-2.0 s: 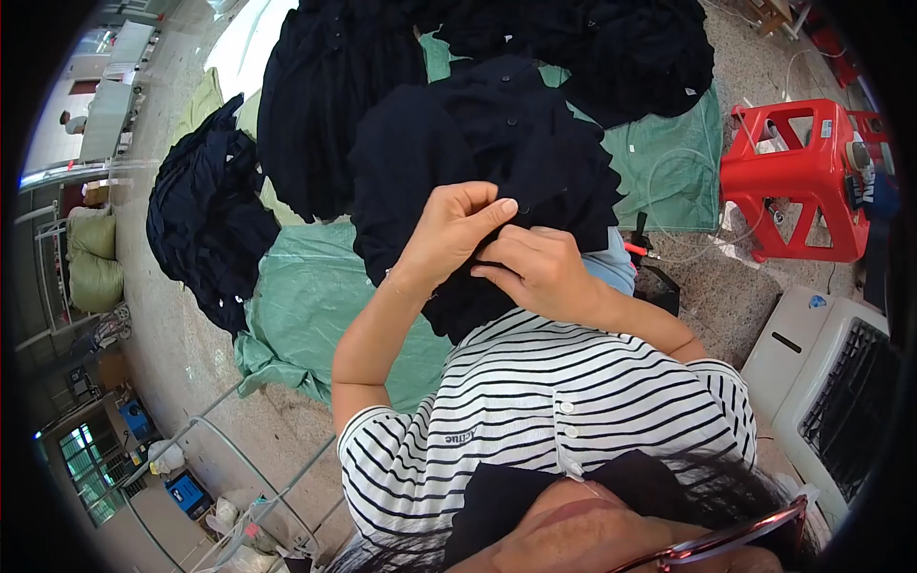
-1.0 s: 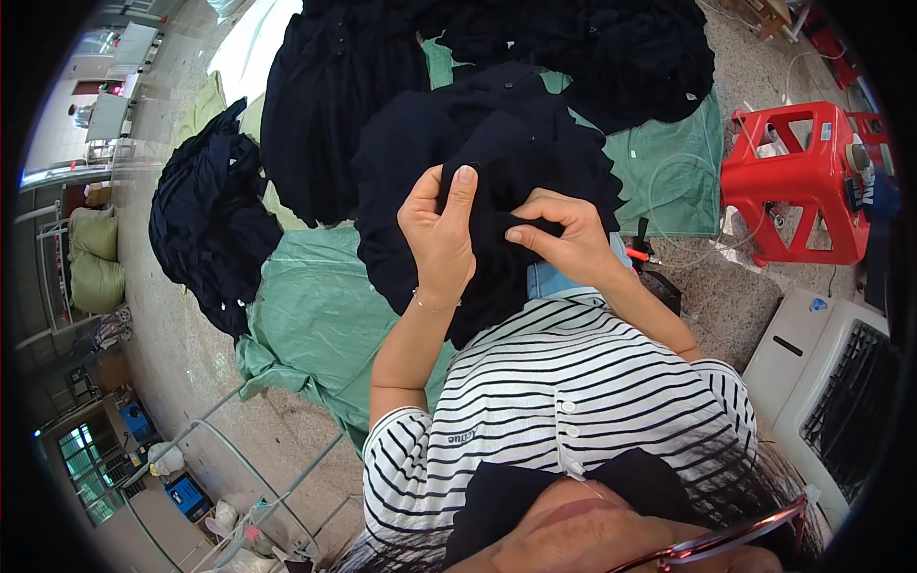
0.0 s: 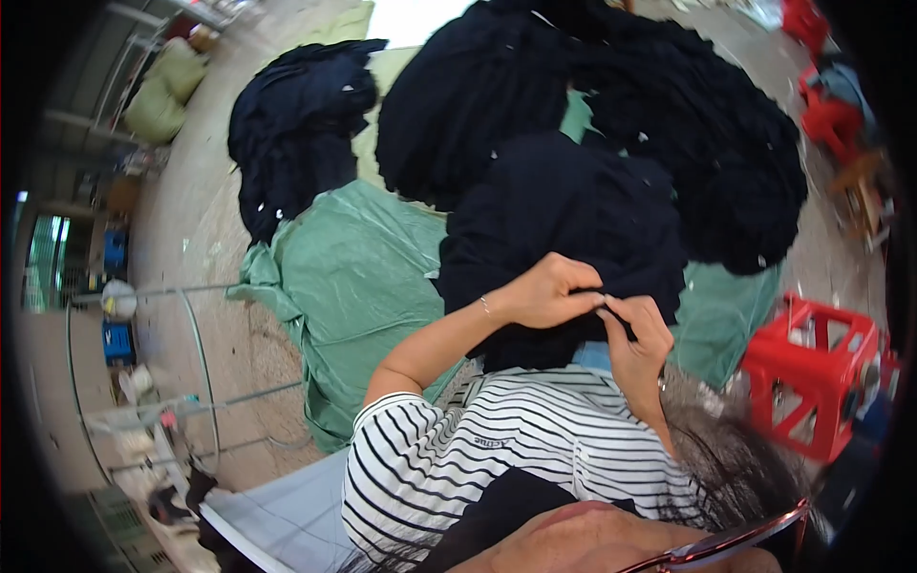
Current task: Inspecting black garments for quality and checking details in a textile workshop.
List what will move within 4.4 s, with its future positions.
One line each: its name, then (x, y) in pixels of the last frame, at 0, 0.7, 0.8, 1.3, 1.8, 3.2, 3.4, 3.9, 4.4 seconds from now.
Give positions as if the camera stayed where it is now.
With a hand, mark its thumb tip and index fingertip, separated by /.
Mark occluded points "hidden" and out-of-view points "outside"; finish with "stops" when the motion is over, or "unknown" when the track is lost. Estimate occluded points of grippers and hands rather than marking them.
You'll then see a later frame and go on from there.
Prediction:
black buttoned garment: (562, 244) (570, 249) (578, 249) (683, 383) (300, 120) hidden hidden hidden hidden
black buttoned garment: hidden hidden hidden hidden (558, 252) (584, 242) (591, 237) stops
left hand: (596, 301)/(592, 295) (581, 311)/(567, 309) (585, 309)/(569, 310) (572, 416)/(640, 319) (196, 70)/(192, 26) (613, 264)/(599, 240) (605, 242)/(606, 228) (608, 235)/(596, 231) (616, 243)/(607, 243)
right hand: (604, 312)/(612, 298) (596, 303)/(598, 302) (599, 300)/(595, 305) (703, 359)/(720, 347) (710, 254)/(716, 223) (643, 209)/(639, 194) (670, 188)/(665, 180) (650, 207)/(665, 188) (615, 279)/(628, 271)

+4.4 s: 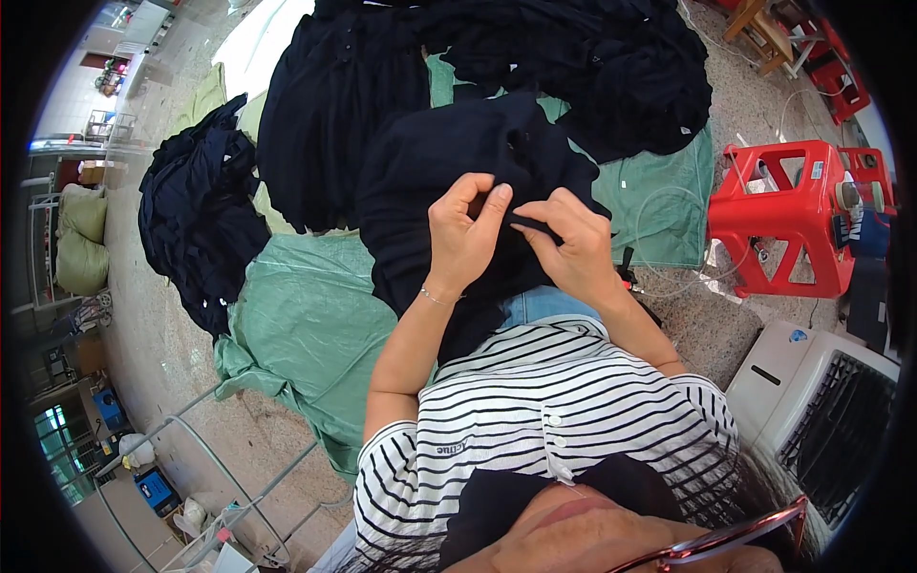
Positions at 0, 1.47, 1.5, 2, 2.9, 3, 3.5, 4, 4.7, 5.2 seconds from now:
black buttoned garment: (480, 201) (472, 207) (472, 208) (472, 211) (482, 202) (487, 201) (496, 198) (501, 200) (494, 208) (482, 214)
left hand: (505, 188)/(498, 192) (501, 241)/(499, 232) (501, 241)/(500, 232) (496, 245)/(487, 257) (514, 230)/(512, 240) (509, 235)/(507, 240) (487, 242)/(483, 252) (481, 241)/(477, 252) (481, 264)/(476, 263) (508, 260)/(503, 257)
right hand: (520, 224)/(527, 212) (519, 235)/(518, 223) (518, 235)/(518, 223) (494, 228)/(501, 236) (508, 283)/(521, 263) (515, 277)/(522, 262) (503, 263)/(506, 249) (496, 260)/(504, 250) (500, 270)/(504, 260) (516, 256)/(520, 249)

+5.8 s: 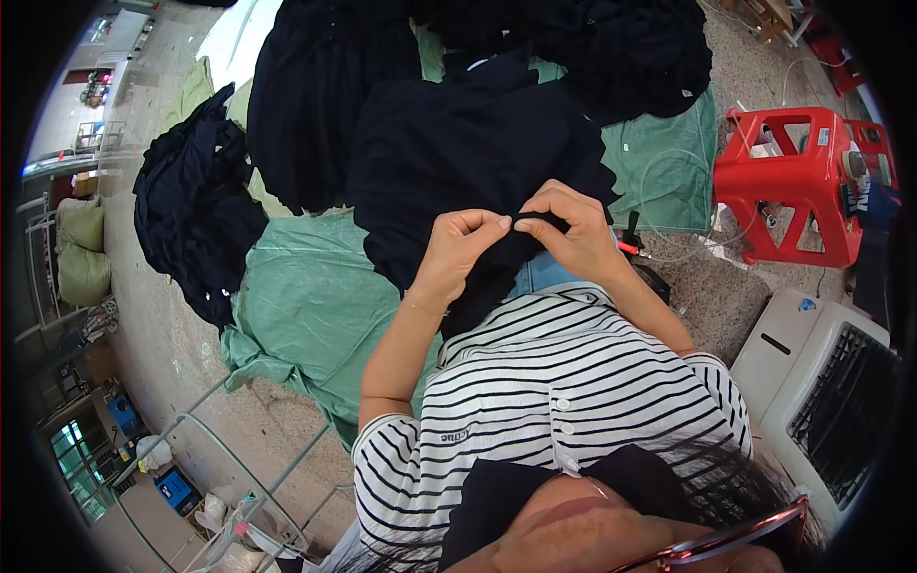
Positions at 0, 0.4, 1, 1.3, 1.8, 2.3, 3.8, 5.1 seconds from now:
black buttoned garment: (477, 179) (476, 180) (477, 177) (467, 173) (467, 174) (473, 180) (478, 177) (451, 188)
left hand: (505, 210)/(510, 230) (497, 214)/(498, 227) (494, 210)/(496, 218) (511, 206)/(513, 208) (501, 214)/(501, 222) (506, 234)/(498, 228) (506, 210)/(482, 228) (532, 192)/(505, 207)
right hand: (523, 223)/(529, 213) (518, 243)/(513, 231) (520, 229)/(521, 218) (510, 246)/(514, 235) (523, 227)/(522, 215) (524, 234)/(518, 222) (516, 260)/(521, 251) (574, 211)/(572, 200)

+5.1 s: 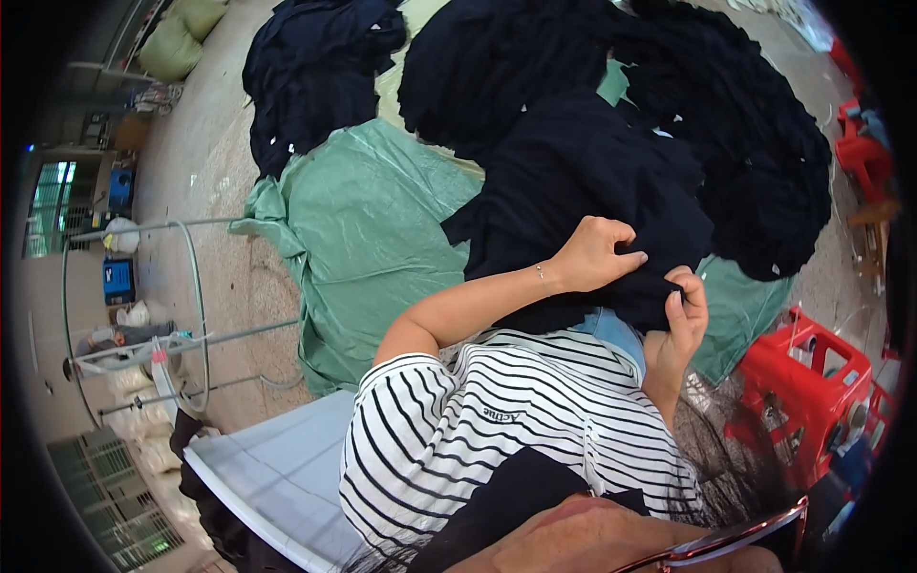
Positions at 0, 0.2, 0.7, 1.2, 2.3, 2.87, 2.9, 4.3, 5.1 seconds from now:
black buttoned garment: (587, 208) (591, 209) (612, 211) (607, 215) (604, 215) (606, 211) (607, 210) hidden hidden
black buttoned garment: hidden hidden hidden hidden hidden hidden hidden (614, 203) (681, 199)
left hand: (640, 256)/(612, 252) (629, 266)/(606, 270) (615, 268)/(581, 263) (607, 281)/(580, 274) (603, 282)/(596, 276) (607, 268)/(603, 272) (608, 263)/(605, 270) (596, 213)/(594, 210) (629, 243)/(623, 228)
right hand: (669, 294)/(672, 285) (635, 292)/(639, 283) (623, 285)/(631, 278) (620, 285)/(626, 275) (624, 290)/(626, 282) (611, 276)/(613, 266) (610, 275)/(614, 260) (687, 216)/(686, 208) (847, 265)/(846, 258)

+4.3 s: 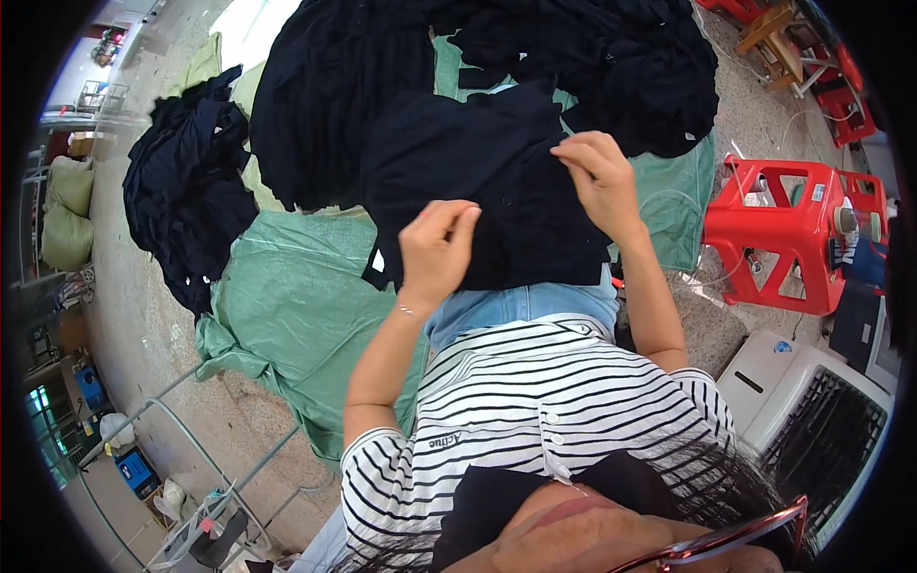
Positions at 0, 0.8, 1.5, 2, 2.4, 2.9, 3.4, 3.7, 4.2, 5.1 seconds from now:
black buttoned garment: (487, 189) (534, 162) (493, 190) (504, 189) (497, 190) (487, 191) (485, 190) (485, 193) (487, 193) (494, 190)
left hand: (475, 209)/(472, 207) (517, 224)/(501, 215) (513, 187)/(517, 192) (514, 165)/(511, 165) (520, 207)/(516, 214) (513, 229)/(509, 229) (513, 247)/(512, 237) (510, 244)/(511, 239) (502, 218)/(504, 242) (519, 225)/(515, 232)
right hand: (566, 157)/(561, 150) (759, 123)/(754, 116) (578, 153)/(590, 160) (531, 245)/(541, 228) (529, 234)/(537, 221) (529, 243)/(529, 226) (532, 246)/(529, 232) (527, 247)/(528, 234) (518, 260)/(526, 250) (538, 248)/(541, 237)

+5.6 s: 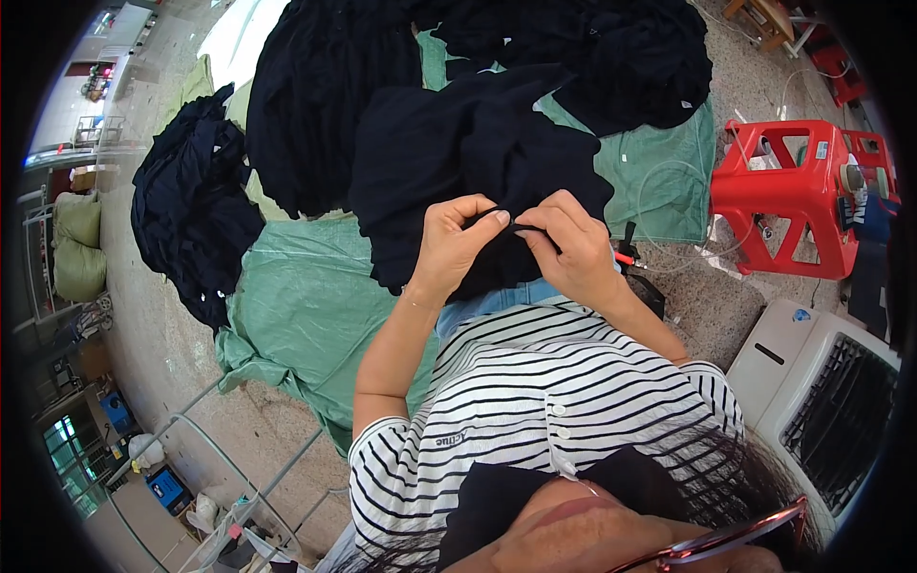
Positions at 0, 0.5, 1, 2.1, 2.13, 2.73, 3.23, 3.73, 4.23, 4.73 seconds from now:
left hand: (503, 213)/(502, 222) (511, 234)/(505, 229) (506, 230)/(507, 240) (511, 199)/(508, 202) (507, 194)/(505, 199) (511, 206)/(492, 229) (514, 211)/(489, 236) (516, 226)/(473, 238) (510, 240)/(512, 219) (511, 254)/(517, 223)
right hand: (527, 229)/(527, 218) (528, 230)/(524, 218) (513, 224)/(515, 229) (539, 219)/(539, 207) (539, 218)/(539, 206) (535, 240)/(534, 225) stops

